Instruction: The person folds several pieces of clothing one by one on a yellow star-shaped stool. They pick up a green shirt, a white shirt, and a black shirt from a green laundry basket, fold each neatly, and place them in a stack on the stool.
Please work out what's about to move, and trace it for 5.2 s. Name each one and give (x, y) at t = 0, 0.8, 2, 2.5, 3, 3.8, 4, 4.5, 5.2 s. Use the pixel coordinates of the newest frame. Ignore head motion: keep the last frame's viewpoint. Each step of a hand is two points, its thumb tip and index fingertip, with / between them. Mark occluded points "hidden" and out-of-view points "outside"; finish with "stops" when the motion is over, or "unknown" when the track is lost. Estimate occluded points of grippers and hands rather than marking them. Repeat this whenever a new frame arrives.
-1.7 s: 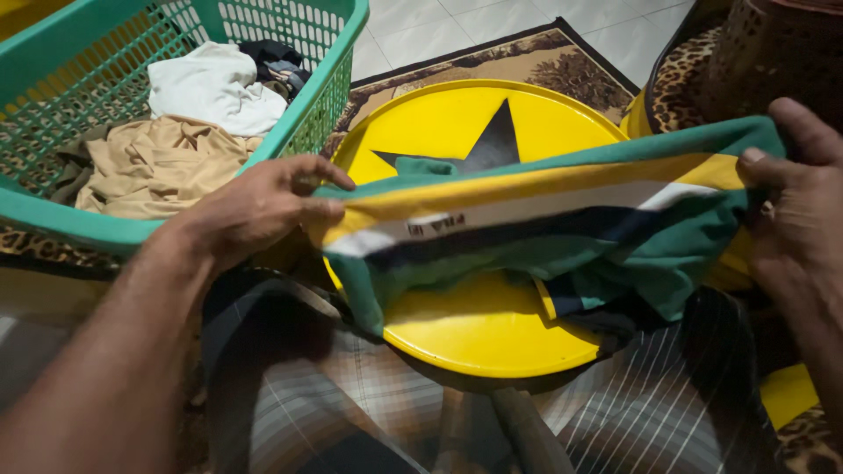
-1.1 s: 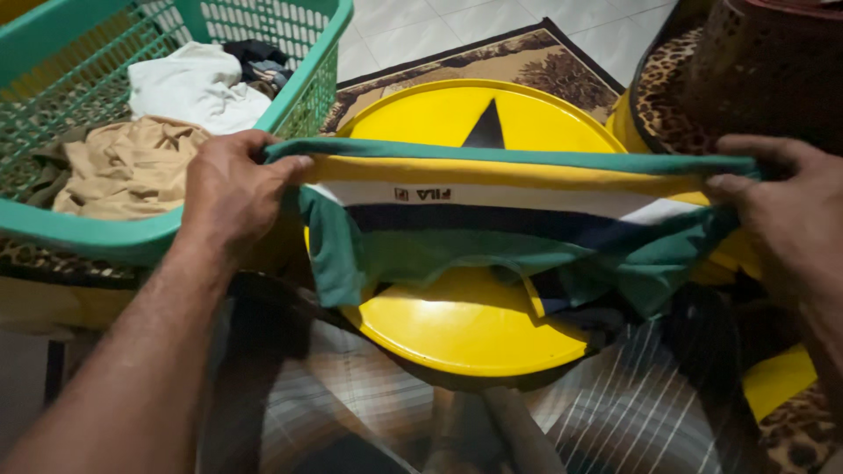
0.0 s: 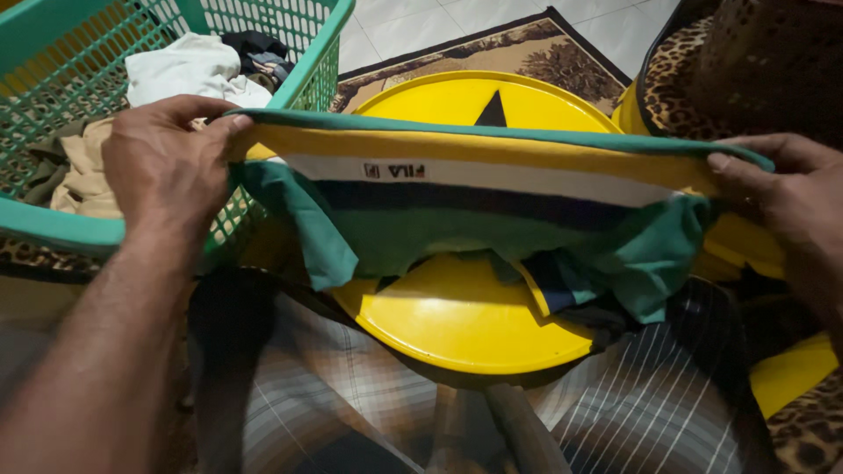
green FILA shirt with stripes: (487, 198) (506, 229) (473, 279) (501, 302) (523, 213) (556, 210) (540, 194) (496, 146) (506, 194)
left hand: (243, 122)/(231, 113) (258, 109)/(247, 114) (461, 194)/(474, 203) (423, 269)/(450, 228) (416, 126)/(397, 100) (467, 231)/(471, 190) (421, 193)/(423, 166) (379, 58)/(371, 52) (393, 133)/(394, 122)
right hand: (716, 159)/(719, 152) (742, 170)/(728, 143) (488, 255)/(494, 229) (589, 229)/(561, 237) (671, 148)/(673, 101) (603, 128)/(605, 98) (623, 112)/(631, 74) (625, 113)/(628, 97) (645, 106)/(644, 84)

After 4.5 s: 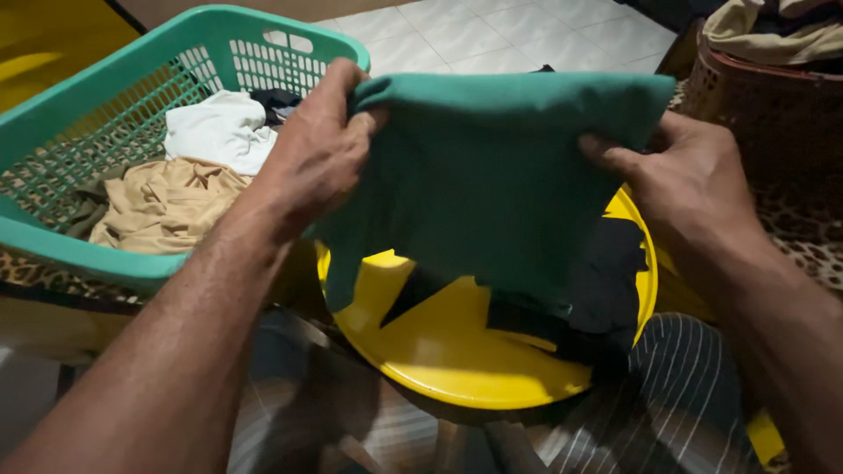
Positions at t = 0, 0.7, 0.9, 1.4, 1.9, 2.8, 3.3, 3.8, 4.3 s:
green FILA shirt with stripes: (481, 184) (492, 227) (496, 225) (480, 223) (472, 182) (455, 264) (451, 270) (451, 259) (449, 259)
left hand: (375, 113)/(368, 107) (389, 175)/(390, 165) (372, 146)/(383, 152) (420, 106)/(426, 124) (413, 203)/(407, 190) (415, 292)/(422, 305) (414, 258)/(418, 275) (420, 221)/(426, 226) (422, 234)/(431, 230)
right hand: (593, 153)/(596, 138) (608, 147)/(608, 128) (560, 184)/(556, 156) (553, 204)/(553, 176) (589, 252)/(561, 218) (508, 318)/(528, 308) (507, 308)/(530, 292) (506, 259)/(531, 225) (479, 272)/(482, 178)

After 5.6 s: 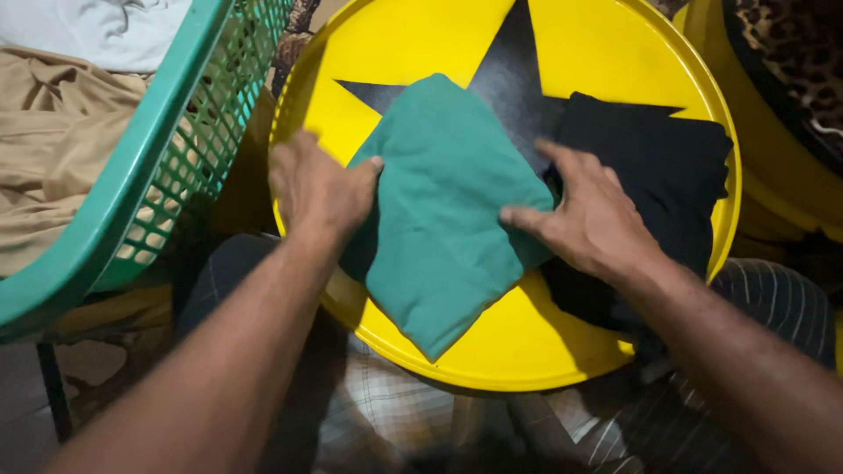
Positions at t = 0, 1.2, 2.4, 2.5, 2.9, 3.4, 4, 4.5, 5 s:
green FILA shirt with stripes: (445, 213) (430, 224) (628, 212) (626, 214) (619, 209) (597, 197) stops
green plastic laundry basket: (92, 132) (92, 132) (92, 132) (92, 132) (92, 132) (92, 132) (92, 132) outside outside
left hand: (376, 166)/(309, 136) (354, 212)/(345, 212) (562, 208)/(542, 152) (554, 208)/(539, 137) (558, 221)/(563, 156) (537, 225)/(538, 164) (323, 138)/(337, 90) (147, 172)/(146, 120) (141, 190)/(157, 129)
right hand: (501, 220)/(546, 139) (479, 215)/(487, 201) (752, 241)/(823, 202) (748, 245)/(823, 176) (734, 214)/(781, 170) (675, 229)/(739, 180) (497, 171)/(534, 100) (309, 188)/(346, 116) (235, 158)/(277, 107)

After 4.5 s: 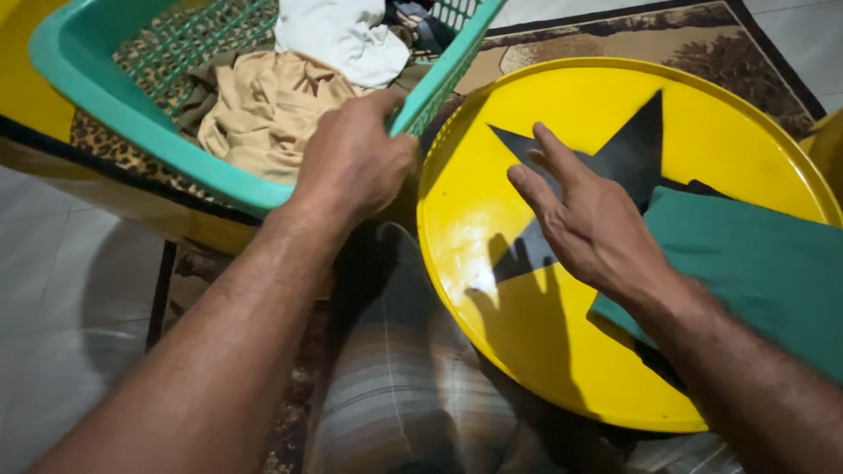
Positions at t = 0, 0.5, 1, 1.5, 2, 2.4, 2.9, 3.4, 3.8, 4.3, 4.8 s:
green plastic laundry basket: (263, 72) (272, 70) (268, 72) (297, 67) (274, 88) (284, 70) (291, 41) (303, 47) (309, 13) (280, 26) (319, 1)
white shirt: (337, 36) (337, 36) (337, 36) (337, 36) (337, 36) (337, 36) (337, 36) (372, 45) (343, 28) (385, 81) (394, 67)
left hand: (396, 137)/(398, 100) (388, 148)/(405, 108) (388, 189)/(400, 143) (401, 157)/(388, 144) (364, 117)/(348, 82) (371, 112)/(359, 80) (379, 121)/(366, 77) (397, 103)/(379, 47) (359, 44)/(355, 42) (373, 8)/outside (331, 27)/(357, 26)
right hand: (521, 176)/(546, 131) (463, 142)/(485, 113) (414, 126)/(416, 141) (416, 143)/(414, 143) (421, 150)/(433, 135) (422, 139)/(436, 126) (423, 143)/(425, 146) (428, 179)/(444, 167) (431, 162)/(448, 145) (447, 142)/(446, 143) (449, 81)/(450, 93)

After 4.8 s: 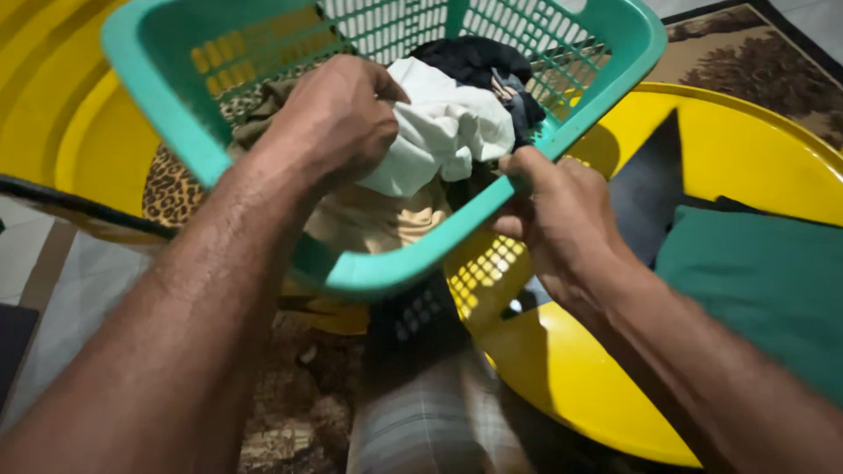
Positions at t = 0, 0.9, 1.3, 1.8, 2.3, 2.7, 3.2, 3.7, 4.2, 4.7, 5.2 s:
green plastic laundry basket: (382, 112) (314, 118) (374, 176) stops
white shirt: (435, 129) (371, 124) (422, 125) (727, 136) outside outside (838, 399) outside (823, 426) (766, 377) (786, 393)
left hand: (379, 113)/(404, 105) (356, 148)/(369, 130) (389, 86)/(384, 49) outside (742, 176)/(715, 140) (687, 212)/(705, 181) (687, 264)/(667, 225) (764, 330)/(778, 204) (724, 296)/(678, 257) (654, 195)/(634, 157) (596, 299)/(581, 323)
right hand: (512, 160)/(508, 168) (434, 164)/(458, 143) (457, 181)/(501, 118) (695, 140)/(664, 93) outside outside (791, 328)/(785, 291) outside/(815, 276) outside/(745, 263) (677, 378)/(686, 363) (813, 313)/(729, 310)

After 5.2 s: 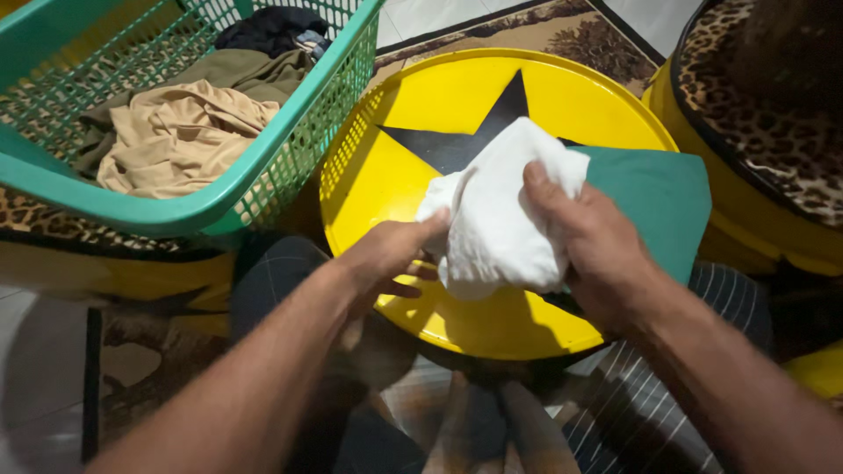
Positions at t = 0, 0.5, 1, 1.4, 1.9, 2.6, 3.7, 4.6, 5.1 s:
white shirt: (501, 211) (483, 236) (523, 168) (530, 186) (538, 223) (525, 232) (506, 232) (536, 220) (529, 222)
left hand: (440, 217)/(443, 247) (393, 176)/(425, 184) (434, 136)/(450, 158) (431, 110)/(453, 122) (468, 217)/(474, 220) (459, 246)/(466, 269) (427, 210)/(440, 225) (452, 200)/(474, 210) (443, 204)/(459, 213)
right hand: (532, 168)/(504, 189) (538, 229)/(551, 275) (622, 148)/(606, 129) (647, 146)/(625, 142) (645, 157)/(624, 162) (628, 169)/(613, 163) (607, 175)/(604, 145) (649, 168)/(646, 133) (656, 172)/(647, 160)

